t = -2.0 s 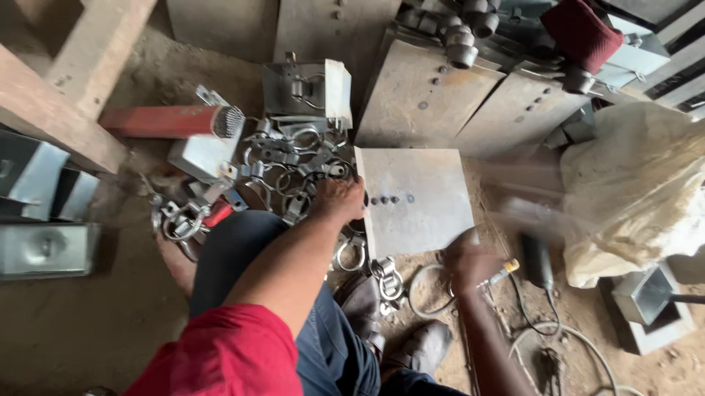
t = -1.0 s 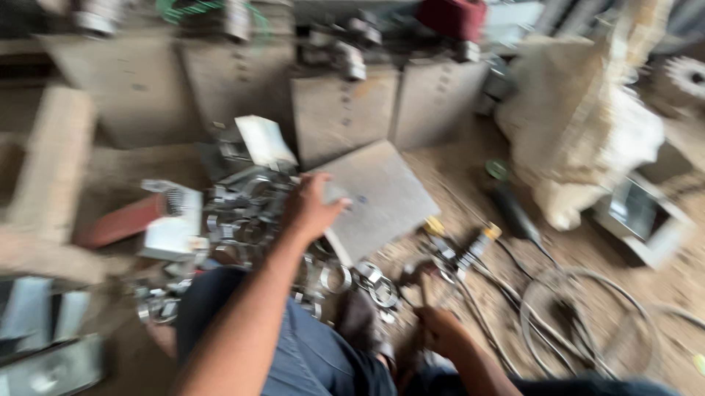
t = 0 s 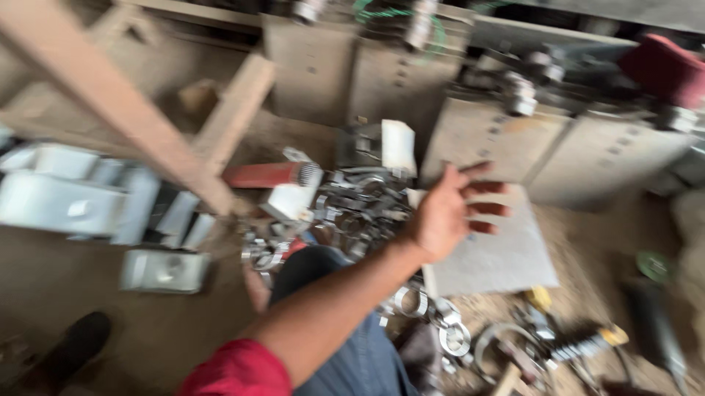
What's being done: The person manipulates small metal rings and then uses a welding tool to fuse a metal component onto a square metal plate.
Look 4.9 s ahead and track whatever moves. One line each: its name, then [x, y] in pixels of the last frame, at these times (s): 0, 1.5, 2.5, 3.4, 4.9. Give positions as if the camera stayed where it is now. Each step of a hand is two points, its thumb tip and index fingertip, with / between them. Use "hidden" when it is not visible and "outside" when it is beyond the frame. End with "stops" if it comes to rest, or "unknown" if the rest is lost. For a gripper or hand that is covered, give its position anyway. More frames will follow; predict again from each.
square metal plate with rivets and pipe socket: [493, 247] [507, 240] [494, 234] [488, 228] [675, 170]
left hand: [447, 163]/[494, 167] [459, 239]/[451, 218] [450, 231]/[444, 203] [458, 203]/[437, 210] outside
right hand: [537, 387]/[540, 366] outside outside outside/[586, 391] outside

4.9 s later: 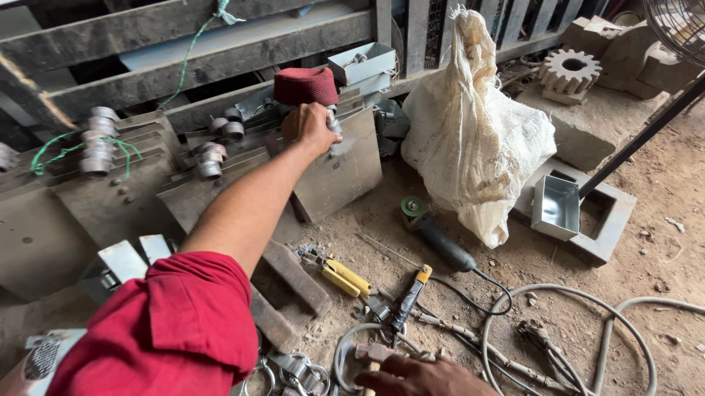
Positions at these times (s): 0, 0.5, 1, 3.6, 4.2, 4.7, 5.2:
square metal plate with rivets and pipe socket: [337, 171] [338, 178] [319, 179] stops
square metal plate with holes and pipe socket: [33, 242] [33, 242] [33, 242] outside outside outside [107, 246]
left hand: [342, 139]/[330, 124] [347, 139]/[338, 127] [286, 306]/[297, 276] outside outside outside [16, 172]/outside

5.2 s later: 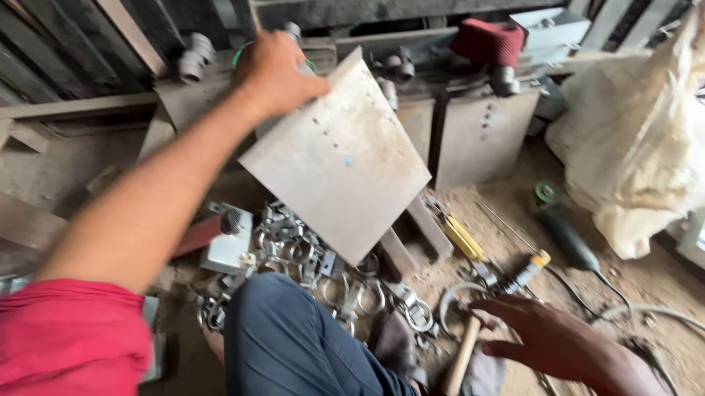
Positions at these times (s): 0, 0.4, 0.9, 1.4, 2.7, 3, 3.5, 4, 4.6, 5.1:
square metal plate with holes and pipe socket: [342, 162] [412, 261] [404, 230] [411, 233] [398, 238] [398, 238] [398, 238] [398, 238] [407, 237] [404, 236]
dark metal chisel: hidden hidden hidden hidden [420, 347] [420, 346] [424, 348] [421, 351] [449, 324] [445, 249]
left hand: [320, 87]/[293, 67] [374, 220]/[360, 226] [357, 227]/[348, 234] [377, 225]/[360, 219] [374, 226]/[366, 223] [374, 230]/[367, 225] [376, 235]/[368, 230] [373, 230]/[365, 227] [367, 233]/[358, 226] [375, 227]/[361, 216]
right hand: [485, 347]/[468, 303] [489, 376]/[481, 327] [500, 353]/[493, 306] [479, 349]/[474, 315] [412, 358]/[409, 335] [413, 362]/[411, 334] [411, 358]/[413, 345] [416, 355]/[417, 352] [445, 317]/[457, 320] [464, 233]/[464, 234]

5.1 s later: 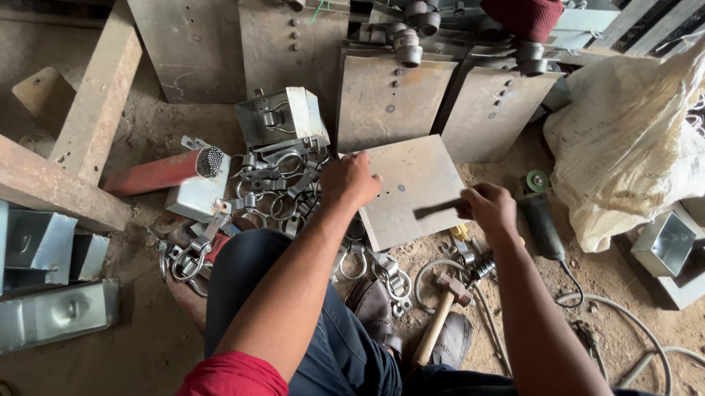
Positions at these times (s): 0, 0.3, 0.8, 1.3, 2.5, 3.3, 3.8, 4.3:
dark metal chisel: [443, 207] [429, 184] [414, 176] [415, 178] [412, 175] [398, 184] [411, 176] [427, 173]
left hand: [377, 178]/[361, 164] [361, 193]/[343, 154] [348, 204]/[338, 200] [354, 201]/[338, 193] [355, 204]/[341, 194] [351, 209]/[334, 195] stops
right hand: [467, 193]/[465, 194] [446, 169]/[447, 175] [416, 167]/[435, 151] [410, 178]/[440, 157] [408, 174]/[434, 151] [401, 181]/[428, 158] [413, 174]/[442, 154] [415, 173]/[444, 154]

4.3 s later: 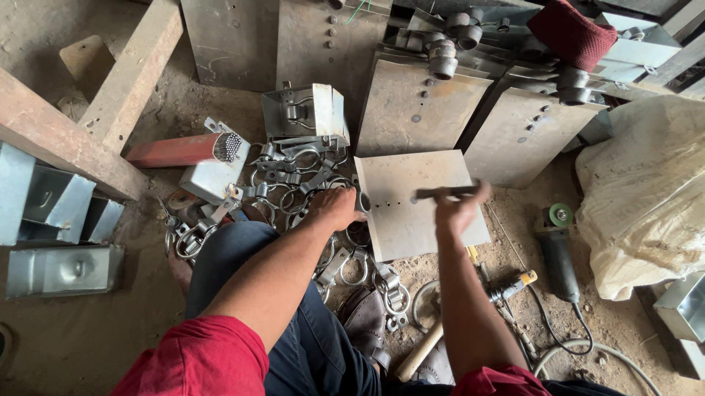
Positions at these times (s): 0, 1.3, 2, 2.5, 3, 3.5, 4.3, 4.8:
dark metal chisel: [446, 192] [425, 192] [442, 194] [405, 194] [426, 198] [425, 195] [421, 189] [408, 192]
right hand: [434, 190]/[467, 176] [423, 191]/[455, 173] [440, 194]/[475, 183] [406, 194]/[436, 177] [428, 197]/[460, 187] [421, 195]/[455, 182] [413, 190]/[442, 171] [411, 188]/[436, 168]

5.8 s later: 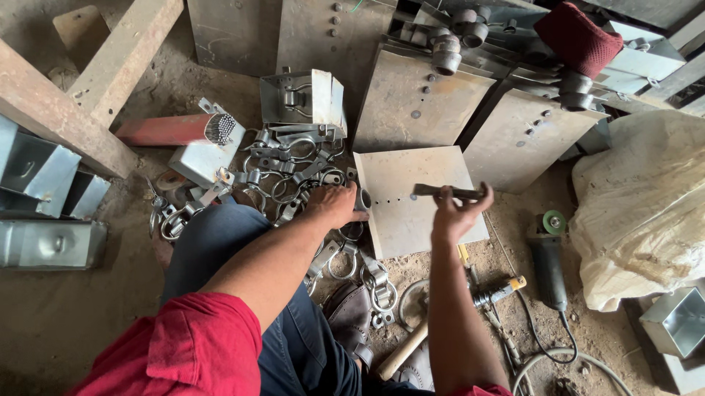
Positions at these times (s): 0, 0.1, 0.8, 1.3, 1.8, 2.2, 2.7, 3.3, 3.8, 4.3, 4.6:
dark metal chisel: [447, 192] [407, 196] [435, 192] [441, 193] [433, 191] [413, 196] [409, 193] [428, 190] [439, 199] [472, 209] [405, 195]
right hand: [439, 191]/[473, 182] [414, 193]/[444, 176] [424, 189]/[462, 177] [434, 191]/[471, 183] [432, 190]/[467, 182] [412, 193]/[446, 179] [409, 192]/[441, 178] [425, 188]/[459, 178] [438, 196]/[473, 191] [469, 204]/[504, 210] [406, 192]/[438, 181]

